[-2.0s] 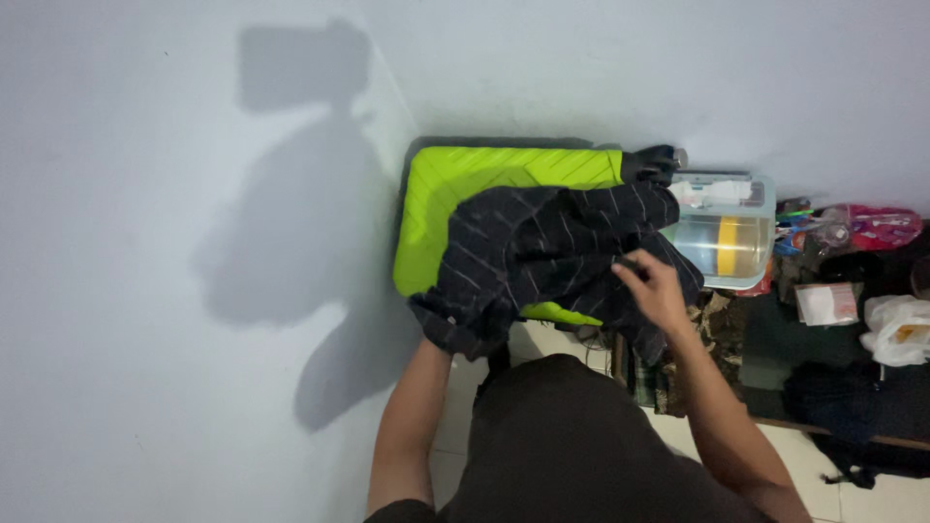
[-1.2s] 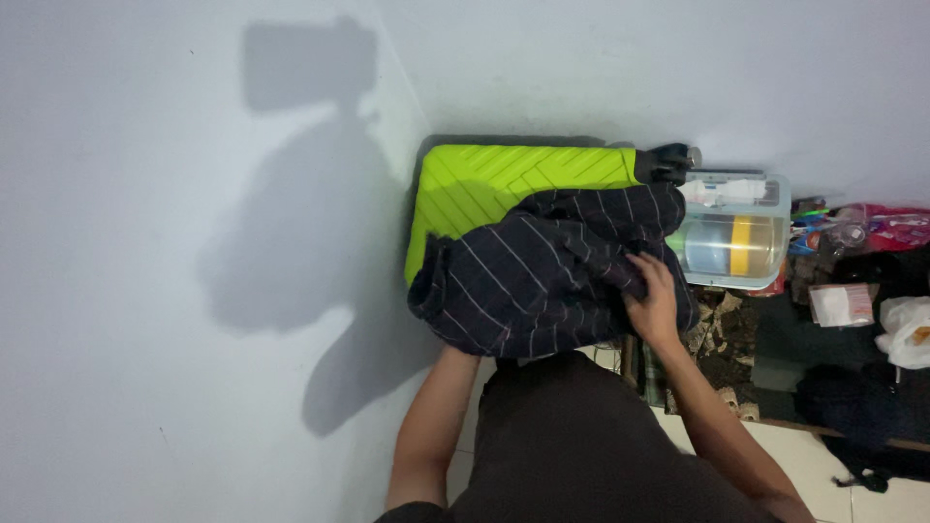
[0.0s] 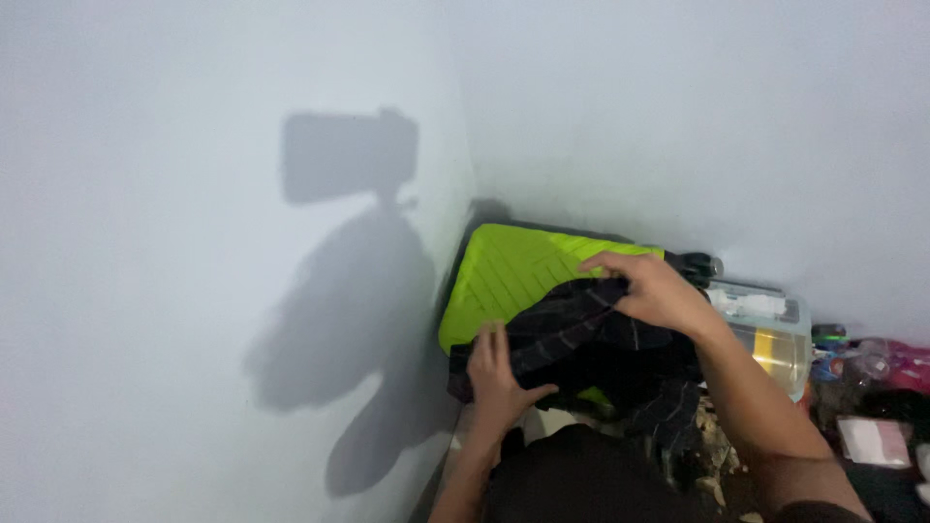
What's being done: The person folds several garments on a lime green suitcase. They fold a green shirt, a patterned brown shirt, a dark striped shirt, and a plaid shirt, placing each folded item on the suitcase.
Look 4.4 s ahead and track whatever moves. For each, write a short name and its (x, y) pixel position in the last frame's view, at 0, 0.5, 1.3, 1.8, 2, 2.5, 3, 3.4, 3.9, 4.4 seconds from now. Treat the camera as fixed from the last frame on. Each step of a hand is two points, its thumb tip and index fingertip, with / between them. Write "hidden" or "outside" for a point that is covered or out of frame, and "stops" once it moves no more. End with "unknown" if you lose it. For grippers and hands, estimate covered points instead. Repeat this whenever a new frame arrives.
dark striped shirt: (589, 346) (581, 325) (555, 341) (588, 386) (586, 384) (447, 374) (476, 374) (560, 338) (542, 346) (576, 361)
left hand: (551, 385)/(500, 329) (484, 310)/(505, 314) (424, 309)/(450, 302) (381, 319)/(418, 305) (398, 318)/(426, 304) (263, 387)/(306, 320) (277, 393)/(305, 336) (371, 325)/(391, 302) (361, 307)/(384, 288) (405, 302)/(407, 280)
right hand: (617, 302)/(585, 264) (578, 241)/(585, 212) (644, 353)/(641, 318) (789, 464)/(771, 440) (771, 415)/(771, 395) (632, 452)/(605, 384) (675, 369)/(666, 357) (748, 315)/(742, 310) (718, 354)/(708, 339) (755, 394)/(754, 363)

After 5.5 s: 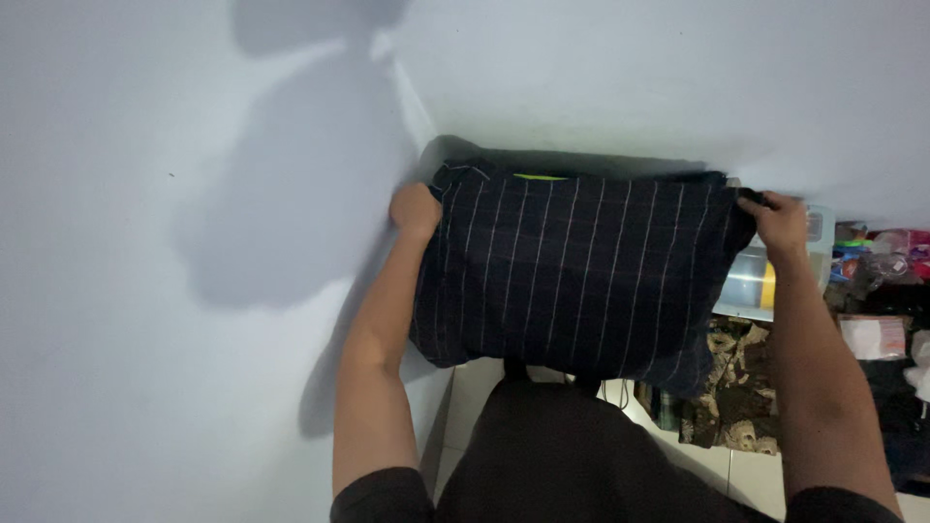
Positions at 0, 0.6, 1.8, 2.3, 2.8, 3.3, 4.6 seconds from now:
dark striped shirt: (574, 272) (577, 278) (577, 278) (569, 293) (565, 299) (561, 309) (555, 292)
left hand: (430, 199)/(426, 203) (417, 188)/(428, 192) (431, 214)/(425, 182) (421, 245)/(412, 205) (423, 250)/(416, 227) (427, 227)/(428, 232) (444, 239)/(448, 226)
right hand: (740, 200)/(744, 199) (760, 210)/(753, 205) (806, 220)/(788, 215) (755, 271)/(769, 248) (732, 292)/(743, 269) (692, 268)/(673, 272) (531, 229)/(528, 212)

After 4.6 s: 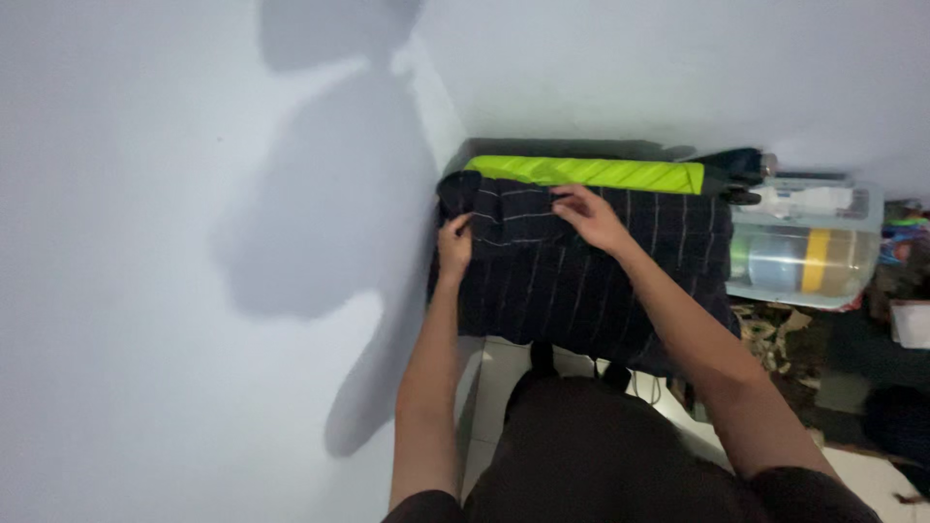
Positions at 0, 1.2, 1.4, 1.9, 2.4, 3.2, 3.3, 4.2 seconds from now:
dark striped shirt: (581, 272) (584, 279) (588, 274) (585, 272) (588, 276) (600, 280) (599, 281) (596, 292)
left hand: (469, 223)/(473, 209) (456, 230)/(452, 210) (453, 234)/(447, 217) (461, 238)/(469, 223) (452, 246)/(458, 229) (462, 248)/(459, 239) (460, 240)/(452, 238) (489, 231)/(489, 210)
right hand: (557, 208)/(554, 192) (589, 243)/(587, 222) (581, 321)/(567, 315) (539, 205)/(549, 197) (623, 192)/(634, 175) (817, 285)/(804, 265) (819, 285)/(807, 265) (753, 253)/(725, 257)

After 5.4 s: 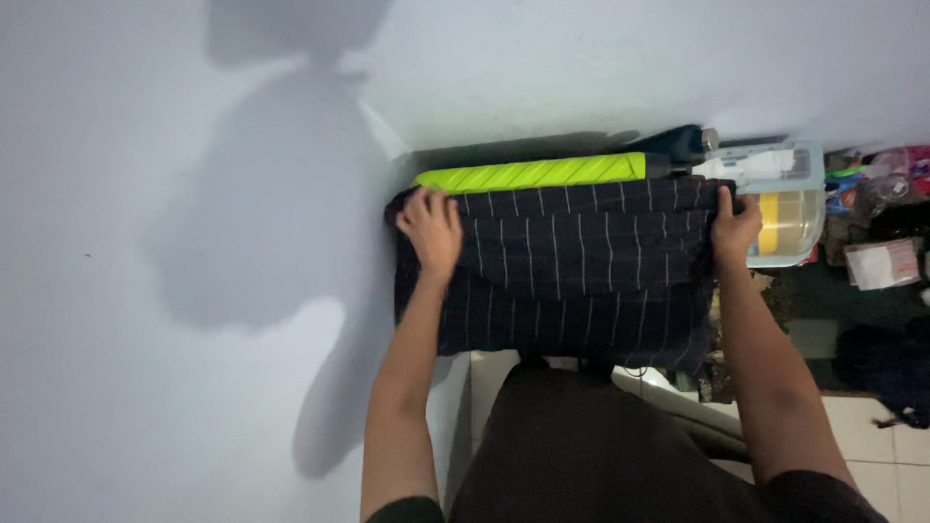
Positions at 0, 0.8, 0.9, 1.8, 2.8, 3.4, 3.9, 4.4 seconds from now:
dark striped shirt: (567, 270) (542, 262) (541, 267) (544, 280) (528, 256) (531, 247) (534, 255) (530, 257)
left hand: (455, 204)/(444, 191) (429, 292)/(398, 280) (422, 318)/(393, 311) (408, 347)/(419, 339) (423, 257)/(439, 255) (415, 277)/(422, 271) (392, 302)/(407, 294) (409, 329)/(430, 323)
right hand: (723, 179)/(731, 198) (720, 282)/(702, 290) (701, 302)/(681, 308) (715, 336)/(719, 342) (697, 259)/(689, 248) (664, 264)/(684, 246) (709, 295)/(703, 268) (679, 252)/(682, 256)

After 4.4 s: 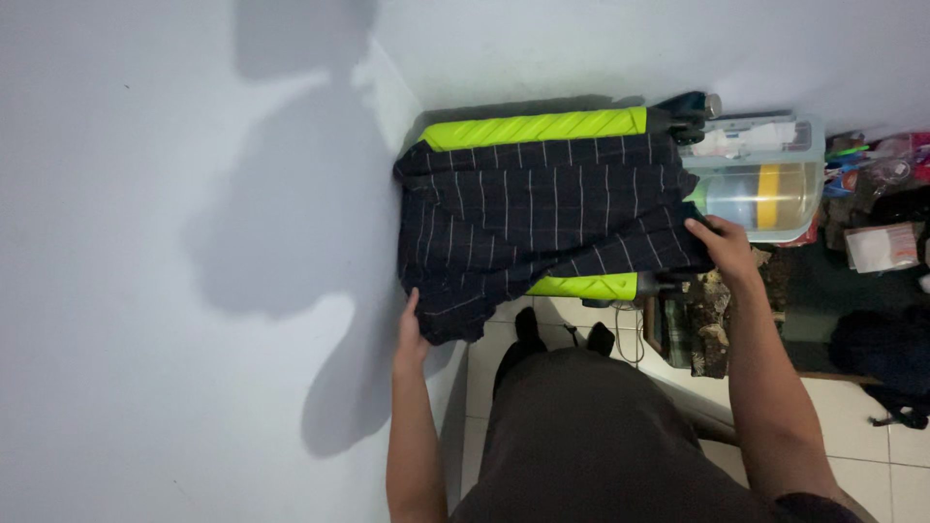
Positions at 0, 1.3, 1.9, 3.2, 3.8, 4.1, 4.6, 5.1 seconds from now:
dark striped shirt: (541, 221) (544, 244) (553, 234) (553, 225) (552, 230) (570, 226) (563, 216) (562, 216)
left hand: (415, 288)/(436, 285) (405, 288)/(429, 285) (436, 239)/(442, 234) (429, 218)/(455, 210) (438, 212)/(451, 204) (441, 213)/(452, 207) (425, 225)/(449, 223) (430, 210)/(454, 217)
right hand: (690, 220)/(692, 225) (743, 314)/(744, 314) (721, 210)/(720, 224) (536, 280)/(544, 268) (643, 291)/(652, 256) (686, 244)/(694, 206) (669, 210)/(686, 205) (675, 198)/(696, 202)

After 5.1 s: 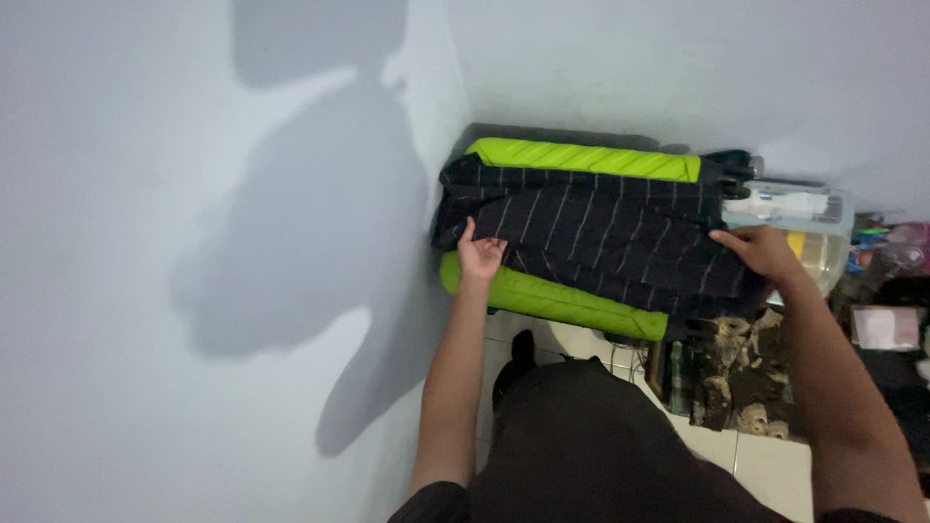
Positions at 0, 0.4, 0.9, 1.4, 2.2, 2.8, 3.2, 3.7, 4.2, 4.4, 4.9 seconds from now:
dark striped shirt: (596, 235) (591, 234) (592, 240) (597, 241) (607, 230) (645, 249) (652, 252) (640, 255) (644, 260) (642, 260) (636, 262)
left hand: (468, 211)/(489, 221) (458, 223)/(477, 224) (460, 243)/(477, 262) (471, 221)/(480, 213) (608, 300)/(595, 261) (623, 255)/(617, 217) (634, 273)/(611, 212) (638, 205)/(631, 196) (646, 192)/(641, 185) (659, 207)/(655, 190) (635, 205)/(629, 193)
right hand: (710, 234)/(729, 242) (754, 213)/(763, 225) (580, 241)/(598, 206) (570, 247)/(586, 209) (631, 244)/(604, 223) (758, 284)/(700, 257) (742, 283)/(719, 276) (696, 321)/(694, 326) (726, 331)/(720, 331) (713, 312)/(716, 320) (712, 325)/(737, 316)

